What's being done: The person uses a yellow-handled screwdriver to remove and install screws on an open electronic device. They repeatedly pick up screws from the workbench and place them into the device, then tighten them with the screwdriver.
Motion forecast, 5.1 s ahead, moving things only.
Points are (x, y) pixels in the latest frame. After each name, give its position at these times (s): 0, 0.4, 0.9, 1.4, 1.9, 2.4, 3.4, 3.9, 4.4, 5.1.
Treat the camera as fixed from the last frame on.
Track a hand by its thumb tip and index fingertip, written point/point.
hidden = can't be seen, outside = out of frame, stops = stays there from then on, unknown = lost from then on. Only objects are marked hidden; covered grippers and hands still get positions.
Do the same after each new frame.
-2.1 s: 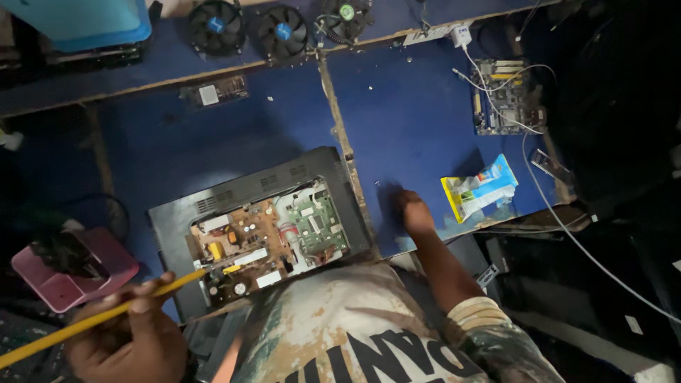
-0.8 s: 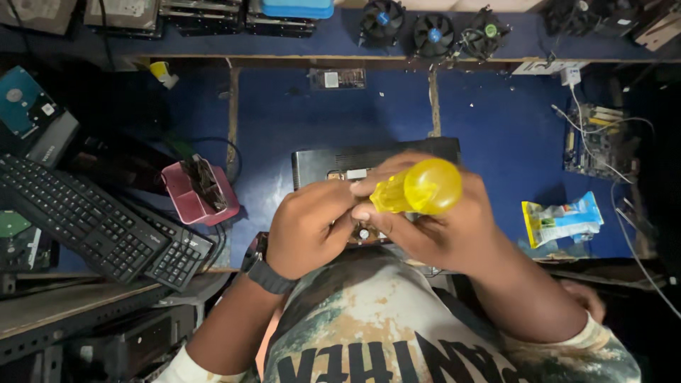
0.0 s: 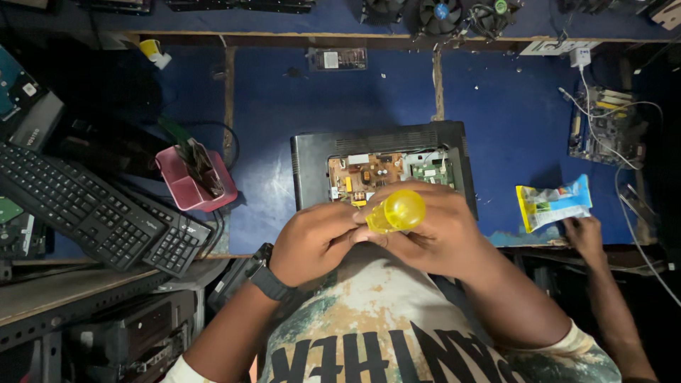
yellow-handled screwdriver: (394, 213) (394, 215) (390, 226) (377, 234) (337, 241) (332, 231) hidden hidden hidden hidden
left hand: (366, 234)/(367, 217) (361, 233)/(364, 216) (357, 235)/(361, 218) (354, 236)/(354, 224) (348, 236)/(348, 221) (344, 242)/(345, 224) (323, 227)/(324, 209) (313, 226)/(315, 199) (366, 245)/(359, 211) (405, 263)/(399, 229)
right hand: (366, 233)/(367, 219) (367, 232)/(367, 222) (366, 238)/(363, 224) (368, 242)/(354, 217) (326, 252)/(335, 231) (321, 262)/(352, 255) (421, 284)/(398, 258) (452, 300)/(439, 286) (475, 354)/(441, 333) (443, 318)/(384, 273)

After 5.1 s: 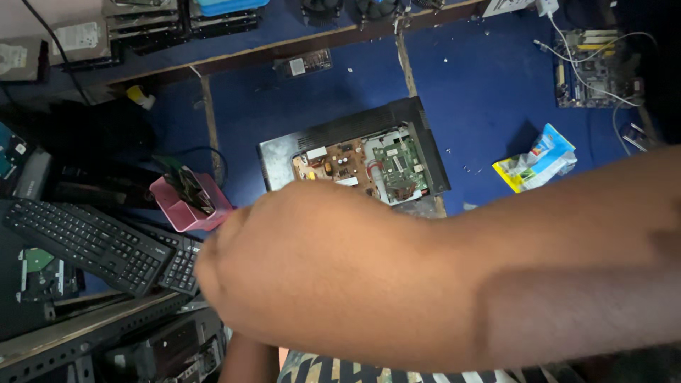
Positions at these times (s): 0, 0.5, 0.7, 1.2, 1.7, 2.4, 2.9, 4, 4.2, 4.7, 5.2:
yellow-handled screwdriver: hidden hidden hidden hidden hidden (250, 248) hidden (183, 294) (123, 311) (165, 301) (181, 284)
left hand: (351, 246)/(341, 215) (337, 246)/(326, 217) (307, 237)/(295, 212) (297, 238)/(286, 217) (299, 236)/(289, 217) (303, 233)/(294, 215) (306, 231)/(297, 216) (273, 237)/(263, 232) (241, 246)/(223, 243) (254, 239)/(240, 237) (258, 238)/(245, 234)
right hand: (330, 287)/(268, 255) (322, 313)/(279, 289) (315, 287)/(273, 256) (294, 289)/(262, 268) (302, 305)/(265, 288) (287, 313)/(235, 289) (284, 318)/(231, 290) (323, 201)/(319, 191) (328, 231)/(326, 225) (325, 238)/(318, 233) (325, 241)/(324, 232)

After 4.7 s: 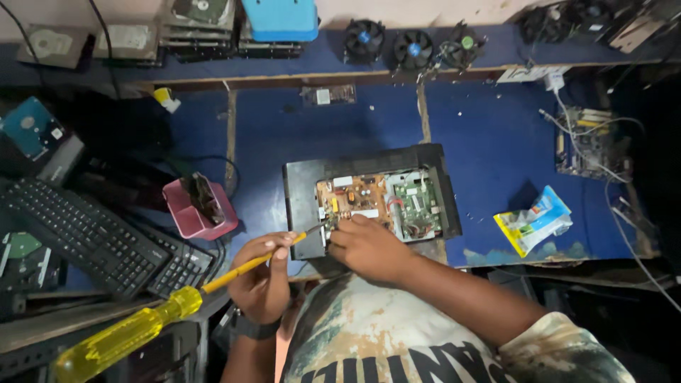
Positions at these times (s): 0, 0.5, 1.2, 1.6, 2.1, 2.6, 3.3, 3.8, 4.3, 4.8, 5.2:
yellow-handled screwdriver: (191, 298) (206, 284) (252, 279) (306, 260) (320, 263) (312, 288) (286, 292) (256, 268) (264, 258) (278, 251) (279, 246)
left hand: (281, 250)/(271, 245) (284, 250)/(274, 243) (307, 245)/(300, 242) (330, 236)/(329, 235) (335, 236)/(334, 234) (318, 259)/(313, 250) (295, 261)/(289, 254) (274, 230)/(272, 226) (290, 215)/(291, 213) (301, 210)/(303, 208) (301, 207)/(304, 204)
right hand: (344, 259)/(337, 254) (343, 262)/(342, 254) (361, 247)/(361, 240) (452, 209)/(449, 209) (492, 210)/(488, 210) (464, 218)/(466, 215) (456, 220)/(464, 213) (476, 174)/(480, 173) (375, 225)/(376, 203) (360, 233)/(359, 214) (359, 231)/(358, 212)

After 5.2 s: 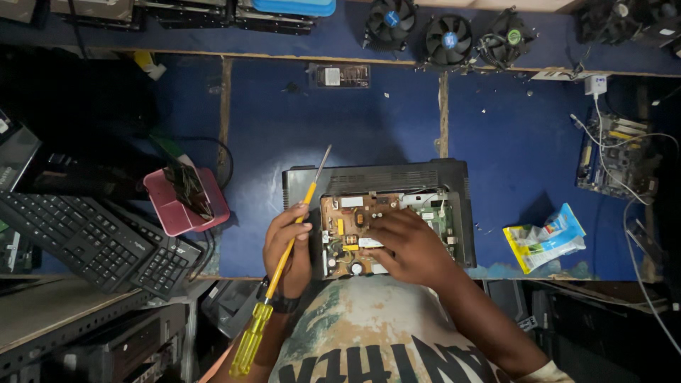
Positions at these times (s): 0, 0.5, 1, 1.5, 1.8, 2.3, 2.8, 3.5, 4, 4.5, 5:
yellow-handled screwdriver: (278, 273) (277, 270) (275, 269) (275, 269) (275, 267) (276, 267) (276, 267) (274, 273) (246, 303) (291, 308) (313, 321)
left hand: (304, 229)/(308, 226) (304, 225)/(308, 221) (303, 225)/(307, 220) (303, 225)/(307, 221) (303, 223)/(306, 220) (305, 225)/(308, 220) (304, 225)/(309, 221) (302, 228)/(303, 223) (283, 270)/(279, 261) (327, 280)/(320, 270) (342, 292)/(331, 285)
right hand: (365, 255)/(365, 234) (366, 255)/(363, 232) (365, 253)/(364, 230) (364, 254)/(362, 230) (363, 255)/(362, 229) (367, 255)/(362, 230) (364, 255)/(363, 230) (368, 259)/(366, 224) (541, 230)/(543, 220) (543, 252)/(542, 249) (496, 248)/(499, 244)

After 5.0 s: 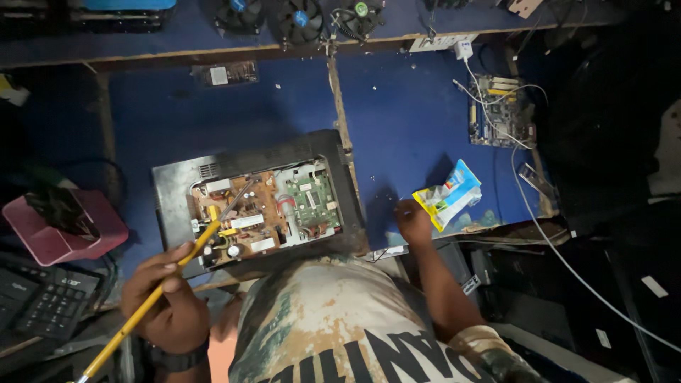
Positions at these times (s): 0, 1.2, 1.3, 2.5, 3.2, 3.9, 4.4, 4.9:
yellow-handled screwdriver: (144, 309) outside outside outside outside outside outside outside
left hand: (174, 272)/(170, 269) (96, 326)/(95, 314) (88, 328)/(88, 315) (78, 328)/(85, 308) (90, 322)/(95, 302) (110, 299)/(112, 292) (96, 301)/(98, 289) (131, 282)/(126, 269)
right hand: (397, 206)/(400, 203) (367, 191)/(370, 188) (372, 185)/(375, 182) (257, 243)/(252, 234) (255, 251)/(249, 242) (252, 245)/(247, 236) (248, 240)/(243, 220) (126, 307)/(72, 231)

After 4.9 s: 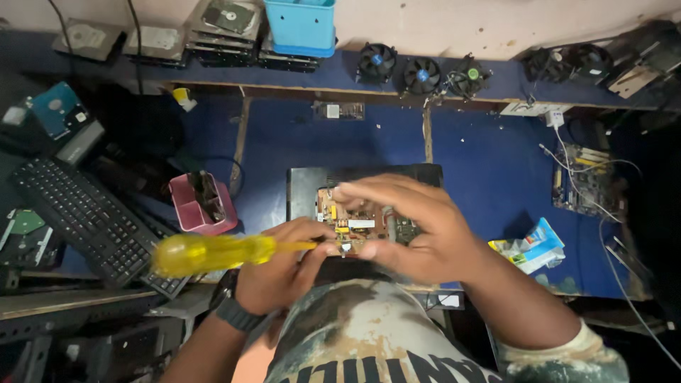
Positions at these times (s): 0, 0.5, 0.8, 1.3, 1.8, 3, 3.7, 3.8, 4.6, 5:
yellow-handled screwdriver: (234, 251) (316, 208) (321, 213) (326, 217) (325, 219) (334, 221) (335, 206) (340, 205) (335, 207) (337, 217)
right hand: (366, 252)/(355, 190) (326, 246)/(303, 195) (325, 247)/(307, 203) (328, 250)/(312, 206) (328, 252)/(314, 211) (327, 257)/(315, 223) (325, 241)/(315, 201) (326, 236)/(325, 205) (311, 249)/(314, 219) (303, 255)/(317, 223)

